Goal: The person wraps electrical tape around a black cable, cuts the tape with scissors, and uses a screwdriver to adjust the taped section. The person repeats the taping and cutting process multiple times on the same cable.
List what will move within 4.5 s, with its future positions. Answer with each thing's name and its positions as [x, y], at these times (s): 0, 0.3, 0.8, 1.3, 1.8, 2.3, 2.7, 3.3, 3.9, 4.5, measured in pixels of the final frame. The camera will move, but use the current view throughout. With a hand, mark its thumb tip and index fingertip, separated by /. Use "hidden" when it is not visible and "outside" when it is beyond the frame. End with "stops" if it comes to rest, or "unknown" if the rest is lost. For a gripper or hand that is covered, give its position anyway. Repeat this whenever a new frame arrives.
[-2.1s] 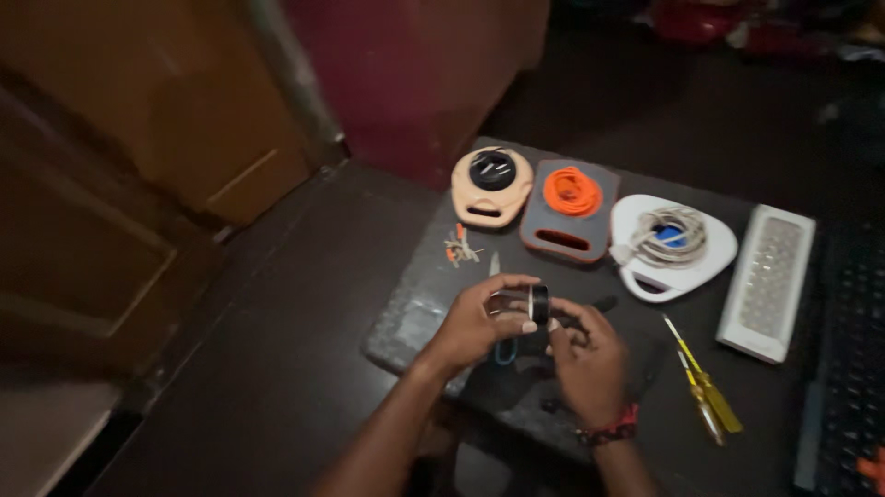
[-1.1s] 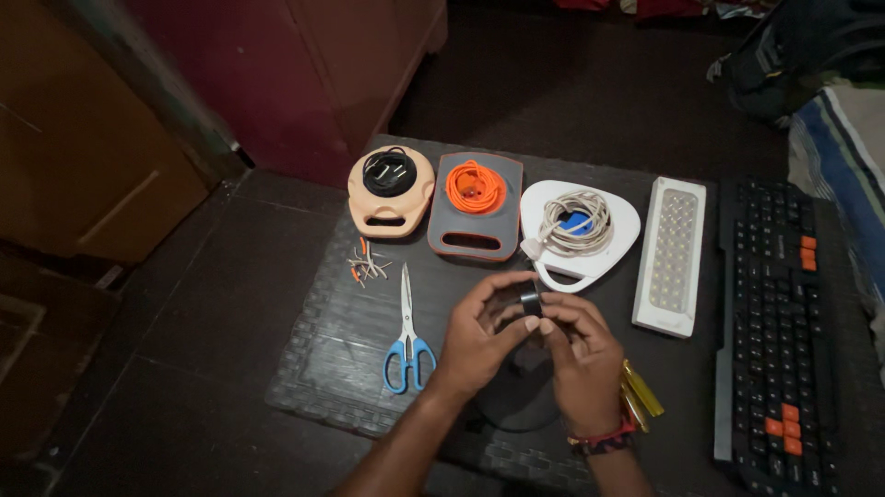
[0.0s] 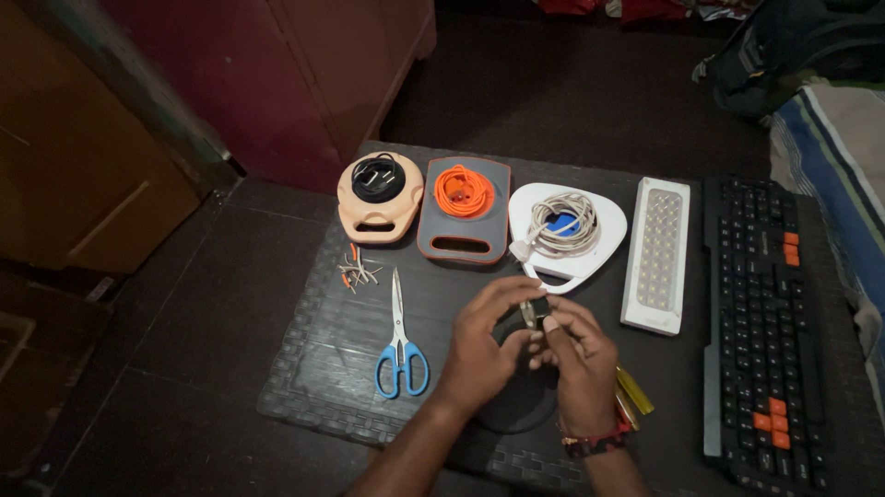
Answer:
black electrical tape roll: [535, 312] [538, 308] [542, 307] [548, 310] [549, 308] [558, 316] [553, 321] [551, 324] [549, 332] [555, 335]
left hand: [528, 332]/[539, 292] [529, 327]/[540, 287] [532, 327]/[548, 283] [538, 329]/[554, 288] [541, 330]/[553, 285] [540, 331]/[564, 292] [544, 331]/[567, 291] [540, 328]/[551, 303] [542, 333]/[558, 310] [545, 335]/[565, 311]
right hand: [550, 322]/[537, 315] [550, 325]/[539, 306] [554, 325]/[543, 305] [566, 330]/[551, 304] [568, 321]/[554, 299] [560, 336]/[548, 309] [569, 311]/[562, 316] [563, 318]/[556, 317] [560, 317]/[540, 334] [567, 316]/[545, 324]

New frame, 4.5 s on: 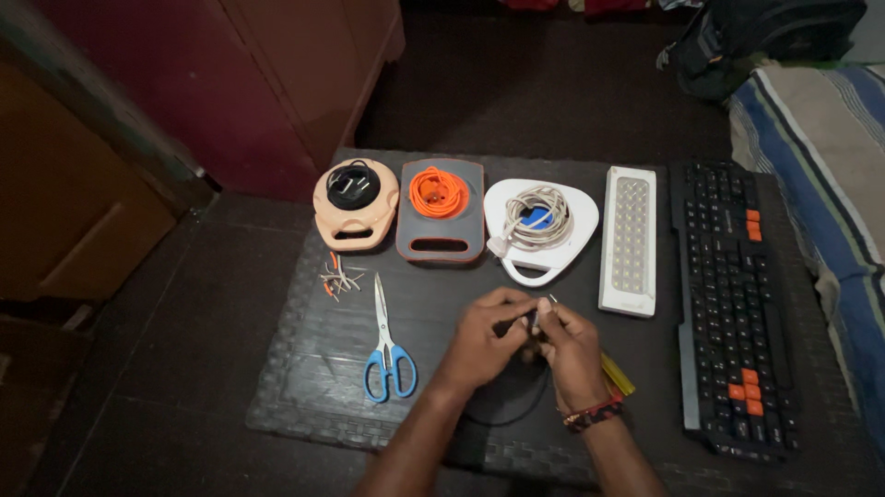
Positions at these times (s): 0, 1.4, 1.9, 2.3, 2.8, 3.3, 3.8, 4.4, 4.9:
left hand: [524, 322]/[542, 297] [531, 320]/[531, 302] [525, 317]/[522, 310] [531, 320]/[519, 317] [523, 315]/[520, 311] [517, 318]/[520, 303] [525, 340]/[535, 315] [525, 339]/[535, 322] [532, 328]/[543, 307]
right hand: [545, 302]/[525, 311] [550, 299]/[537, 318] [537, 306]/[536, 319] [534, 308]/[542, 318] [537, 307]/[538, 319] [533, 309]/[533, 324] [537, 312]/[537, 340] [537, 314]/[538, 340] [566, 300]/[544, 313]

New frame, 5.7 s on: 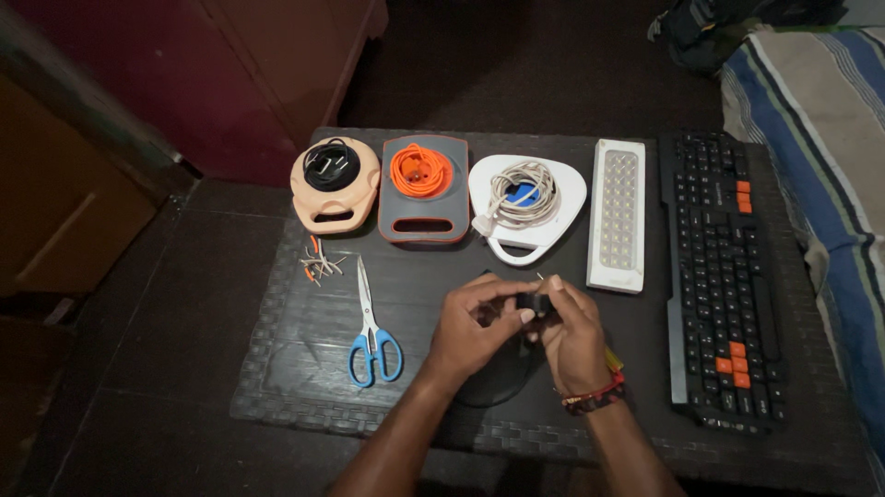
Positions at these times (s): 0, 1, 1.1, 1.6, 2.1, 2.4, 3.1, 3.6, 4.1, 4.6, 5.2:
black electrical tape roll: [535, 305] [526, 290] [526, 291] [522, 298] [520, 296] [522, 296] [522, 305] [519, 304] [523, 299] [521, 296] [530, 288]
left hand: [527, 315]/[535, 283] [514, 301]/[514, 291] [514, 303]/[514, 291] [515, 309]/[517, 293] [507, 303]/[511, 304] [510, 302]/[517, 303] [512, 308]/[516, 308] [515, 310]/[510, 309] [508, 306]/[519, 303] [499, 303]/[514, 285] [507, 295]/[506, 285]
right hand: [561, 278]/[538, 302] [533, 301]/[537, 277] [536, 303]/[538, 280] [534, 308]/[532, 287] [530, 304]/[529, 283] [530, 307]/[529, 279] [524, 310]/[520, 294] [522, 313]/[518, 291] [523, 308]/[522, 287] [527, 304]/[526, 286] [528, 304]/[532, 289]

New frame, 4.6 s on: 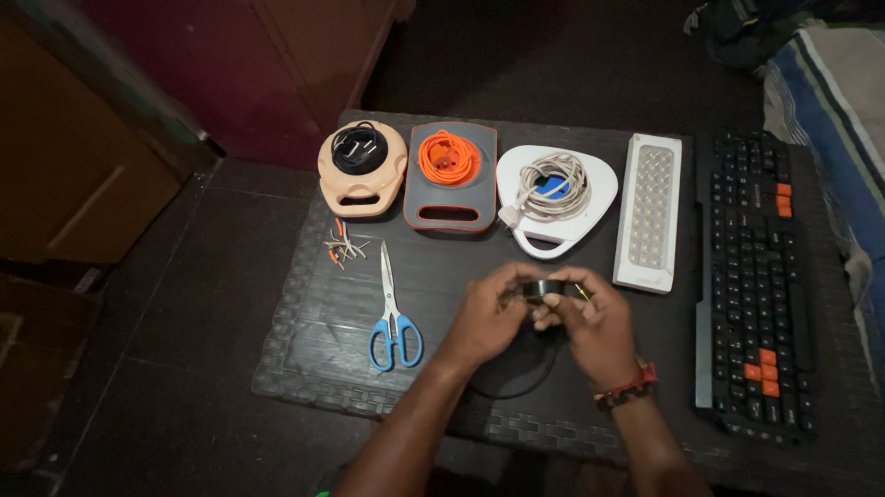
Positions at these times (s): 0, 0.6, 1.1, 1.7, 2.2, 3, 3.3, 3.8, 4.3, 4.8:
left hand: [523, 295]/[539, 278] [532, 288]/[531, 277] [532, 296]/[523, 289] [527, 291]/[516, 283] [538, 288]/[539, 281] [528, 297]/[528, 295] [527, 290]/[522, 284] [532, 287]/[533, 281] [516, 286]/[514, 284] [509, 270]/[515, 274]
right hand: [550, 298]/[549, 279] [551, 298]/[556, 283] [546, 303]/[547, 285] [540, 297]/[542, 280] [554, 295]/[558, 278] [550, 304]/[549, 286] [546, 300]/[547, 281] [547, 300]/[547, 281] [539, 302]/[539, 284] [530, 299]/[534, 281]

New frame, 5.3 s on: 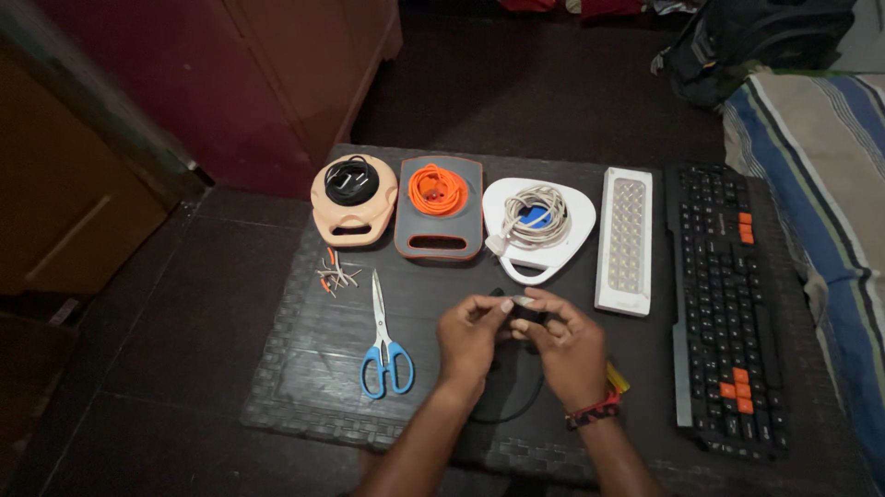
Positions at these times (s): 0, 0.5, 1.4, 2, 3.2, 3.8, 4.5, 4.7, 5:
black electrical tape roll: [527, 311] [508, 309] [496, 309] [438, 286] [366, 273] [417, 302] [421, 306] [416, 313] [413, 340]
blue-handled scissors: [383, 338] [383, 338] [383, 338] [383, 338] [437, 344] [457, 334] [447, 332] [450, 340] [428, 409]
left hand: [508, 300]/[509, 300] [495, 296]/[495, 301] [481, 288]/[481, 288] [412, 262]/[412, 263] [341, 255]/[345, 262] [411, 275]/[413, 265] [414, 285]/[415, 281] [412, 276]/[411, 275] [412, 271]/[407, 269]
right hand: [522, 320]/[526, 304] [509, 320]/[504, 324] [496, 327]/[501, 322] [490, 323]/[495, 315] [435, 356]/[449, 382] [555, 307]/[515, 393] [517, 306]/[504, 369] [497, 324]/[502, 370] [435, 435]/[476, 427]

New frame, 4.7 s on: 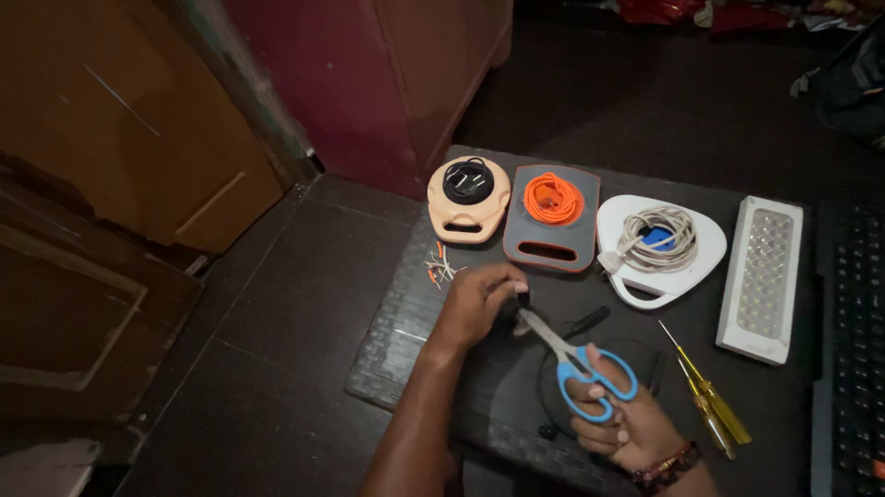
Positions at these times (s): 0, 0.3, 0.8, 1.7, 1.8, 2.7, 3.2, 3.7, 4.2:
black electrical tape roll: [520, 322] [513, 348] [582, 362] [573, 294] stops
blue-handled scissors: [567, 355] [522, 420] [533, 381] stops
black cable: [550, 373] [550, 373] [550, 373] [695, 414] [688, 409] [684, 413] [675, 411] [673, 409] [681, 403]
left hand: [523, 285]/[521, 284] [523, 279]/[516, 277] [580, 300]/[574, 295] [581, 302]/[586, 312] [588, 325]/[576, 312] [602, 359]/[608, 358] [615, 369]/[612, 357] [620, 357]/[621, 356] [626, 357]/[620, 347]
right hand: [602, 350]/[603, 398] [515, 448]/[556, 450] [561, 366]/[576, 350] [659, 352]/[652, 353] [659, 352]/[652, 351] [658, 352]/[659, 345] [635, 362]/[635, 352] [635, 366]/[631, 353] [653, 368]/[630, 352]

